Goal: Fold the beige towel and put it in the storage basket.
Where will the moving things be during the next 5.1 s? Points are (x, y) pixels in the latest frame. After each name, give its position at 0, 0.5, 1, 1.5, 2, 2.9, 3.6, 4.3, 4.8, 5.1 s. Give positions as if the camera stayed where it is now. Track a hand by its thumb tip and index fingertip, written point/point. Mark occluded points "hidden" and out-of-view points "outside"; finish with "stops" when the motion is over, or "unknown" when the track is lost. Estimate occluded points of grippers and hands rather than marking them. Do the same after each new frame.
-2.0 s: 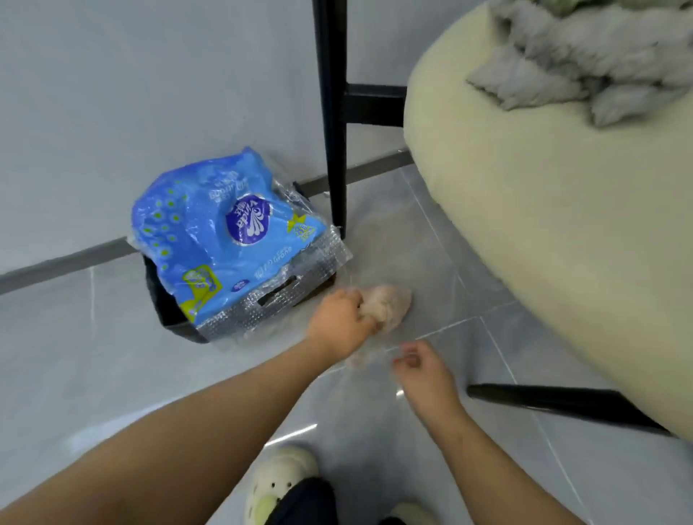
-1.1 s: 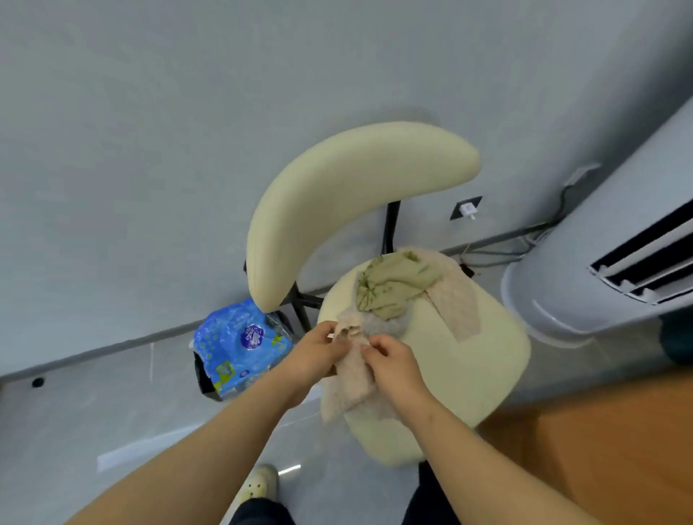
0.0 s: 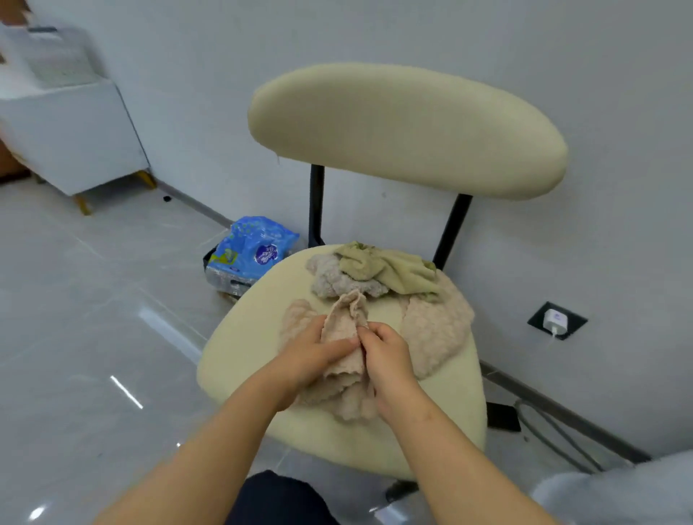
beige textured towel: (338, 357) (387, 363) (338, 389) (339, 379) (343, 369) (344, 375) (343, 379) (344, 390) (362, 339) (369, 336)
left hand: (366, 341)/(358, 328) (363, 311)/(382, 321) (315, 337)/(295, 308) (301, 338)/(307, 321) (273, 337)/(289, 307) (353, 364)/(341, 334) (347, 363)/(339, 342) (306, 313)/(296, 308) (328, 257)/(323, 245) (333, 334)/(335, 324)
right hand: (354, 331)/(343, 333) (413, 301)/(392, 313) (396, 363)/(399, 342) (409, 338)/(422, 322) (434, 304)/(428, 306) (391, 375)/(423, 351) (417, 348)/(419, 335) (428, 331)/(438, 314) (455, 289)/(452, 281) (405, 354)/(406, 353)

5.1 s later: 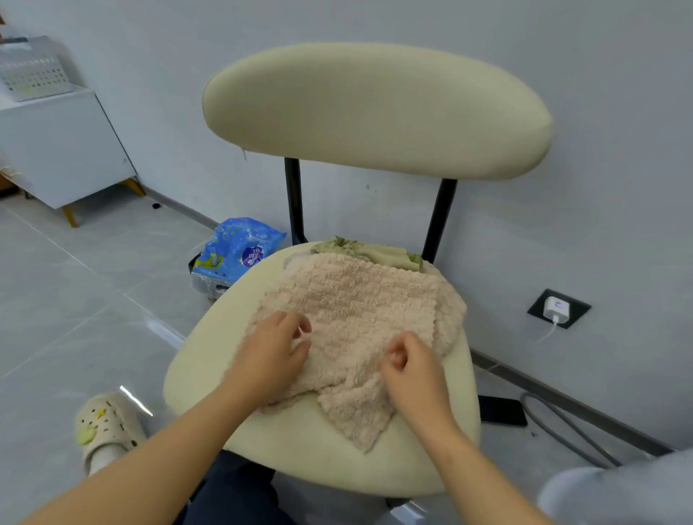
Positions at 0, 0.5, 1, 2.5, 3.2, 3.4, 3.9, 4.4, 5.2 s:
beige textured towel: (344, 338) (337, 335) (344, 354) (344, 334) (326, 392) (322, 403) (319, 376) (321, 379) (343, 386)
left hand: (306, 338)/(309, 327) (307, 405)/(303, 384) (308, 452)/(326, 388) (249, 383)/(264, 368) (233, 371)/(235, 383) (233, 369)/(216, 391) (234, 336)/(231, 355) (254, 340)/(240, 336) (269, 325)/(256, 330)
right hand: (384, 355)/(384, 355) (351, 417)/(345, 405) (364, 444)/(356, 402) (415, 414)/(408, 380) (409, 422)/(415, 413) (407, 420)/(413, 426) (400, 326)/(416, 347) (396, 342)/(406, 339) (433, 346)/(438, 349)

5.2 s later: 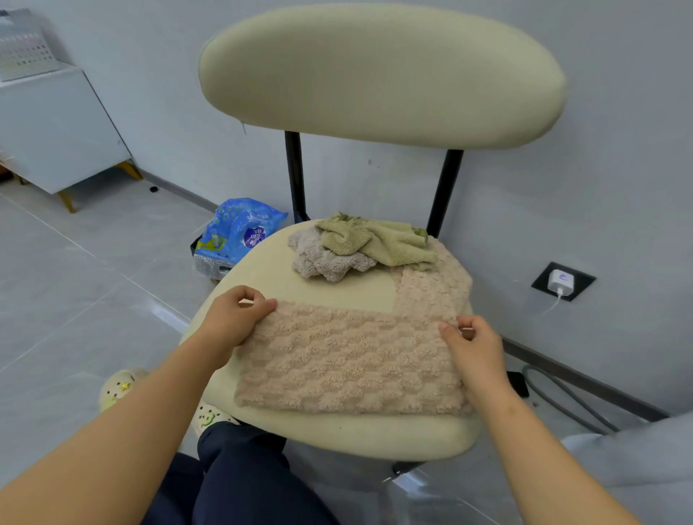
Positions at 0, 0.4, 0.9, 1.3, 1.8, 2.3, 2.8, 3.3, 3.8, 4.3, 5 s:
beige textured towel: (352, 358) (354, 359) (354, 356) (355, 359) (355, 359) (353, 356) (356, 359) (357, 356) (299, 351) (300, 349) (326, 361)
left hand: (277, 301)/(264, 306) (281, 294)/(275, 303) (279, 296)/(273, 303) (279, 299)/(278, 307) (287, 309)/(276, 310) (281, 293)/(280, 296) (366, 359)/(357, 312) (377, 355)/(359, 318) (274, 293)/(273, 291) (270, 349)/(277, 338) (319, 339)/(318, 310)
right hand: (440, 318)/(446, 321) (441, 308)/(441, 321) (444, 312)/(448, 316) (443, 314)/(435, 320) (441, 313)/(434, 324) (437, 316)/(431, 323) (437, 314)/(450, 311) (425, 333)/(423, 325) (332, 302)/(324, 303) (315, 344)/(338, 326) (336, 349)/(345, 309)

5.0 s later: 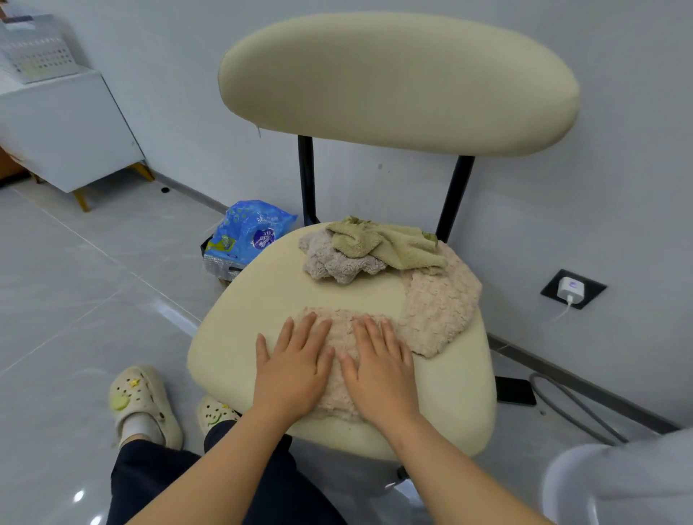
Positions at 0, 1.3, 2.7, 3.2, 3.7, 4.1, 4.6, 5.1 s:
beige textured towel: (336, 363) (343, 367) outside outside outside outside outside (11, 11)
left hand: (330, 340)/(328, 312) (329, 357)/(316, 356) outside outside outside outside outside (12, 17)/(15, 15)
right hand: (347, 350)/(355, 311) (372, 368)/(380, 366) outside/(9, 18) outside outside outside outside (11, 3)/(37, 2)

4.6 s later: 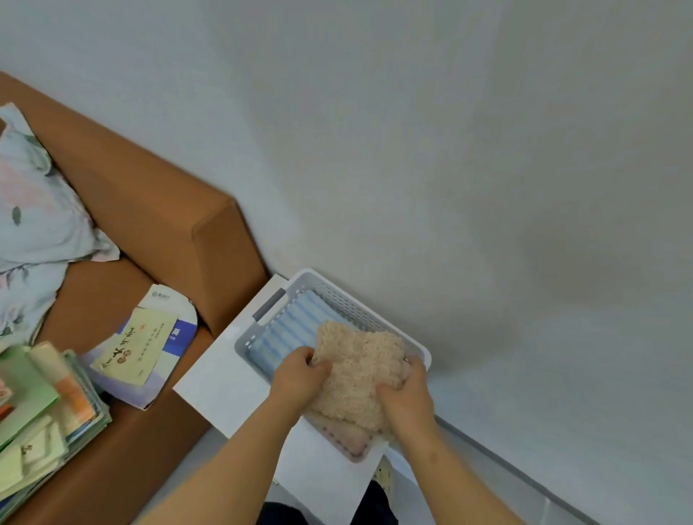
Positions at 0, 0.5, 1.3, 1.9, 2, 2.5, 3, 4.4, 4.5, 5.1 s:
beige textured towel: (357, 375) (372, 373) (369, 391) (359, 401) (358, 403) (360, 404) (358, 403) hidden hidden hidden
left hand: (325, 356)/(324, 359) (359, 368)/(358, 357) (360, 385)/(360, 375) (353, 415)/(353, 414) (353, 423)/(350, 416) (355, 411)/(342, 365) (346, 399)/(346, 370) unknown
right hand: (384, 383)/(395, 347) (387, 376)/(410, 345) (394, 394)/(384, 379) (375, 397)/(371, 367) (371, 403)/(367, 372) (367, 389)/(366, 368) (377, 380)/(370, 360) unknown

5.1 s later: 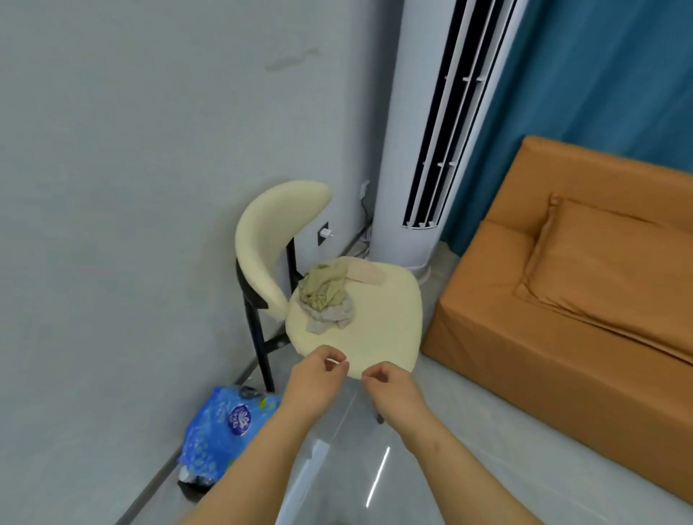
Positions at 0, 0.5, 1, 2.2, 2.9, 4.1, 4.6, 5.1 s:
beige textured towel: (364, 272) (364, 272) (364, 272) (364, 272) (378, 263) (413, 261) (408, 288) (395, 290)
left hand: (344, 360)/(347, 360) (389, 274)/(389, 275) (400, 278)/(401, 277) (399, 307)/(385, 317) (392, 308)/(379, 308) (417, 247)/(416, 251) (400, 299)/(396, 301) (371, 310)/(375, 306)
right hand: (366, 375)/(360, 373) (401, 279)/(400, 278) (402, 266)/(398, 272) (391, 293)/(376, 287) (393, 273)/(395, 276) (405, 227)/(409, 229) (390, 247)/(395, 249) (372, 248)/(374, 250)

